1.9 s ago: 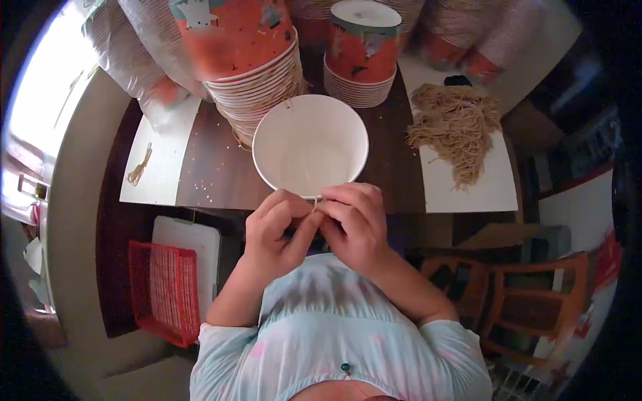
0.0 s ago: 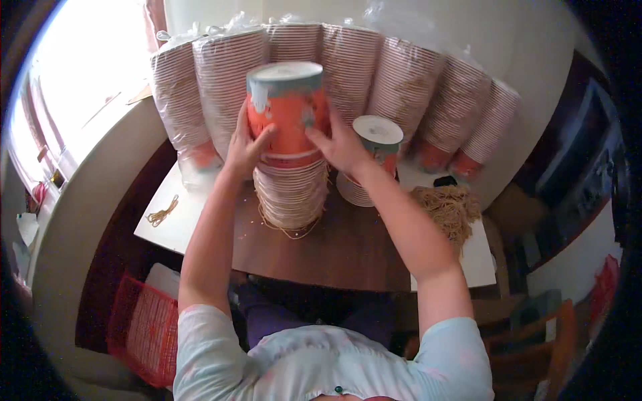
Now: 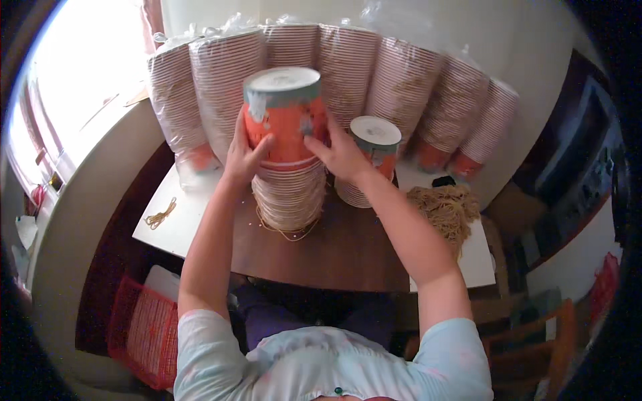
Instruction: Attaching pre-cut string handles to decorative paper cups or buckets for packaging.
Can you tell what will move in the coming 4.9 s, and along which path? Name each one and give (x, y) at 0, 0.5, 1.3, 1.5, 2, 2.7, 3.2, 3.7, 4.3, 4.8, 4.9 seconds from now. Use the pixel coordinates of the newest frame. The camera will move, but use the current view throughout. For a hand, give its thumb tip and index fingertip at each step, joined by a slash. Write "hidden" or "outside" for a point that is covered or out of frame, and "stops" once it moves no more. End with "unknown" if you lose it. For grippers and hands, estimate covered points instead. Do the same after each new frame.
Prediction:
orange Halloween paper bucket: (375, 146) (369, 145) (353, 224) (335, 232) (337, 233) (337, 233) (337, 233) (337, 233) (337, 233) (336, 248) (335, 252)
piece of tan twine: hidden hidden hidden hidden (398, 266) (360, 263) (379, 278) (375, 278) (379, 272) (393, 246) (396, 250)
left hand: (270, 132)/(247, 103) (367, 200)/(342, 166) (354, 257)/(356, 239) (331, 274)/(339, 260) (368, 303)/(368, 299) (313, 283)/(313, 289) (338, 296)/(339, 301) (341, 299)/(342, 306) (334, 307)/(339, 299) (302, 232)/(300, 218) (298, 230)/(299, 218)
right hand: (311, 129)/(321, 97) (377, 137)/(385, 125) (390, 252)/(383, 246) (410, 253)/(413, 248) (402, 268)/(403, 264) (445, 233)/(445, 219) (345, 304)/(345, 290) (351, 302)/(351, 296) (355, 304)/(355, 297) (351, 220)/(353, 217) (355, 226)/(359, 224)

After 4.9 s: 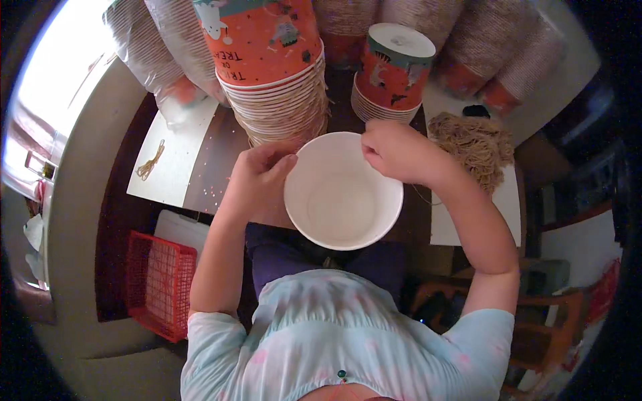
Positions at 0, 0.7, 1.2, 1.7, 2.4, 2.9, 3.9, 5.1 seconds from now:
orange Halloween paper bucket: (343, 190) (341, 206) (340, 215) (342, 218) (348, 217) (372, 200) (374, 204) (346, 160)
piece of tan twine: (419, 194) hidden hidden hidden hidden hidden (400, 156) (335, 218)
left hand: (293, 164)/(296, 149) (295, 173)/(311, 158) (305, 173)/(316, 161) (324, 169)/(319, 165) (321, 174)/(314, 170) (327, 189)/(324, 170) (316, 182)/(323, 179) (325, 233)/(330, 234)
right hand: (369, 158)/(375, 156) (383, 177)/(389, 177) (381, 180)/(385, 178) (379, 182)/(383, 180) (374, 176)/(378, 175) (368, 159)/(370, 153) (334, 178)/(337, 178) (343, 243)/(341, 229)

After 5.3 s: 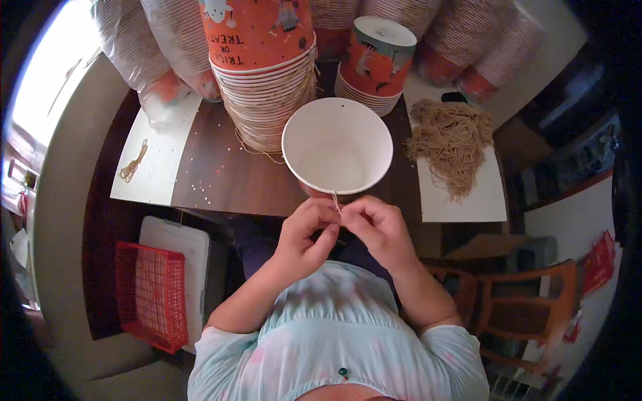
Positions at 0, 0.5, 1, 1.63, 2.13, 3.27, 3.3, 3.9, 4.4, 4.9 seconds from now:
orange Halloween paper bucket: (337, 148) (338, 150) (368, 156) (363, 151) (348, 145) stops
piece of tan twine: (336, 203) (334, 206) (352, 209) (353, 204) (336, 199) stops
left hand: (333, 225)/(336, 222) (327, 228)/(328, 204) (334, 228)/(355, 208) (341, 213)/(341, 204) (325, 210)/(332, 216) (324, 209)/(328, 209) (325, 208)/(328, 208) (328, 215)/(322, 203) (329, 216)/(327, 202) (322, 216)/(323, 209)
right hand: (343, 216)/(342, 215) (337, 219)/(337, 215) (349, 224)/(351, 219) (356, 209)/(361, 205) (336, 214)/(327, 205) (339, 205)/(332, 200) (338, 205)/(332, 200) (342, 204)/(334, 203) (340, 206)/(332, 206) (340, 197)/(331, 198)

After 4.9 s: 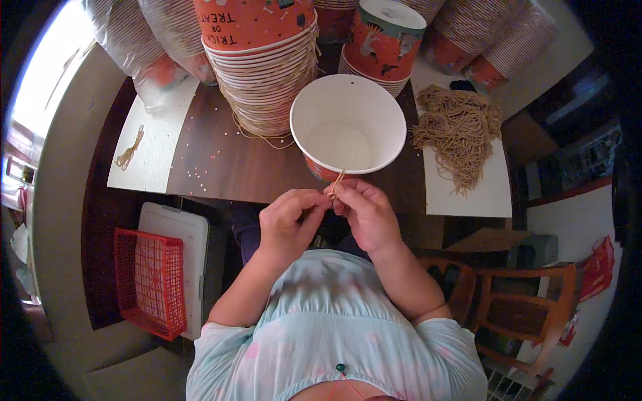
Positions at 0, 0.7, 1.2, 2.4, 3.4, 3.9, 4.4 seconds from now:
orange Halloween paper bucket: (347, 127) (330, 129) (325, 137) (364, 133) stops
piece of tan twine: (337, 182) (331, 191) (343, 225) (370, 119) (343, 146) (339, 159) (395, 187)
left hand: (321, 205)/(322, 198) (317, 214)/(318, 210) (327, 278)/(328, 279) (317, 145)/(327, 160) (337, 145)/(342, 151) (335, 166)/(332, 167) (311, 103)/(312, 100)
right hand: (340, 185)/(331, 186) (354, 191)/(363, 176) (346, 188)/(348, 181) (376, 109)/(376, 114) (350, 137)/(347, 131) (351, 161)/(350, 151) (342, 105)/(347, 106)

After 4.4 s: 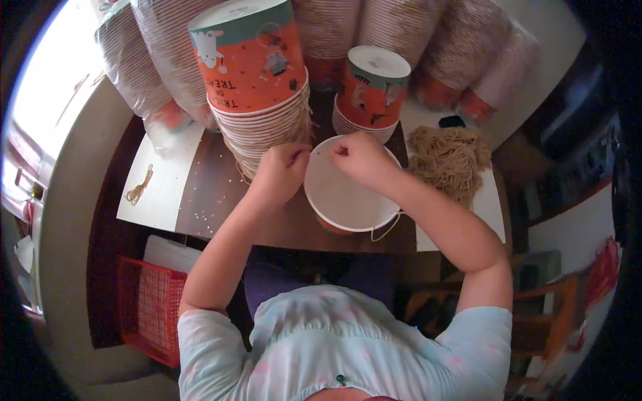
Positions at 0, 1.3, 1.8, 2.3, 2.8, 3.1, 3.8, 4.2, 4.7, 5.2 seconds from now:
orange Halloween paper bucket: (352, 184) (368, 189) (367, 181) (367, 178) (367, 178) (365, 180) (363, 182) (363, 181) (363, 175) (358, 171)
piece of tan twine: (384, 230) (368, 215) (365, 177) (359, 187) (415, 163) (411, 166) (412, 168) (412, 167) (405, 152) (394, 161)
left hand: (306, 156)/(308, 152) (318, 182)/(323, 173) (325, 190)/(317, 174) (335, 192)/(336, 194) (317, 198)/(315, 182) (311, 196)/(310, 172) (305, 198)/(305, 186) (308, 198)/(307, 186) (314, 203)/(310, 201) (307, 216)/(310, 215)
right hand: (335, 156)/(340, 156) (331, 169)/(336, 171) (345, 181)/(346, 178) (352, 192)/(353, 187) (343, 189)/(340, 187) (332, 189)/(331, 189) (329, 188)/(330, 189) (328, 187)/(326, 189) (334, 206)/(325, 186) (369, 219)/(367, 204)

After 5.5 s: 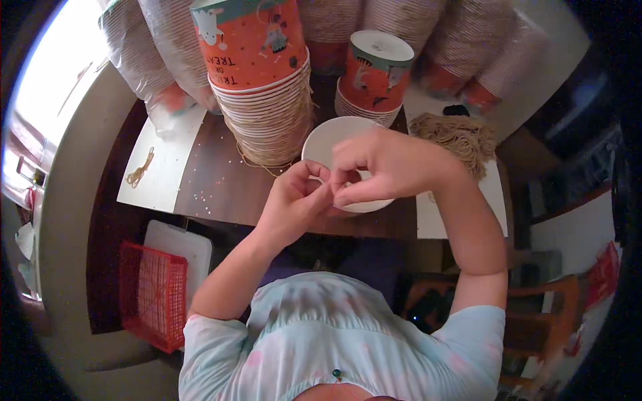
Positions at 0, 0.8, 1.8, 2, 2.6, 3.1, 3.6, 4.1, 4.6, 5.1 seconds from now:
orange Halloween paper bucket: (350, 164) (357, 164) (347, 167) (330, 160) (306, 165) (307, 165) (308, 165) (313, 158) (314, 171) (291, 180)
piece of tan twine: (332, 190) (322, 186) (318, 212) (310, 210) (296, 217) (307, 215) (308, 215) (307, 214) (299, 225) (271, 139)
left hand: (329, 175)/(330, 175) (316, 194)/(328, 189) (309, 224)/(308, 217) (305, 218)/(305, 214) (299, 227)/(296, 223) (296, 227)/(294, 221) (302, 231)/(300, 222) (295, 225)/(299, 224) (307, 237)/(303, 237) (311, 242)/(311, 243)
right hand: (346, 198)/(347, 191) (334, 203)/(335, 196) (328, 227)/(330, 215) (322, 222)/(319, 206) (315, 217)/(303, 215) (316, 219)/(304, 218) (318, 214)/(306, 217) (324, 210)/(325, 207) (317, 224)/(318, 215) (326, 193)/(335, 137)

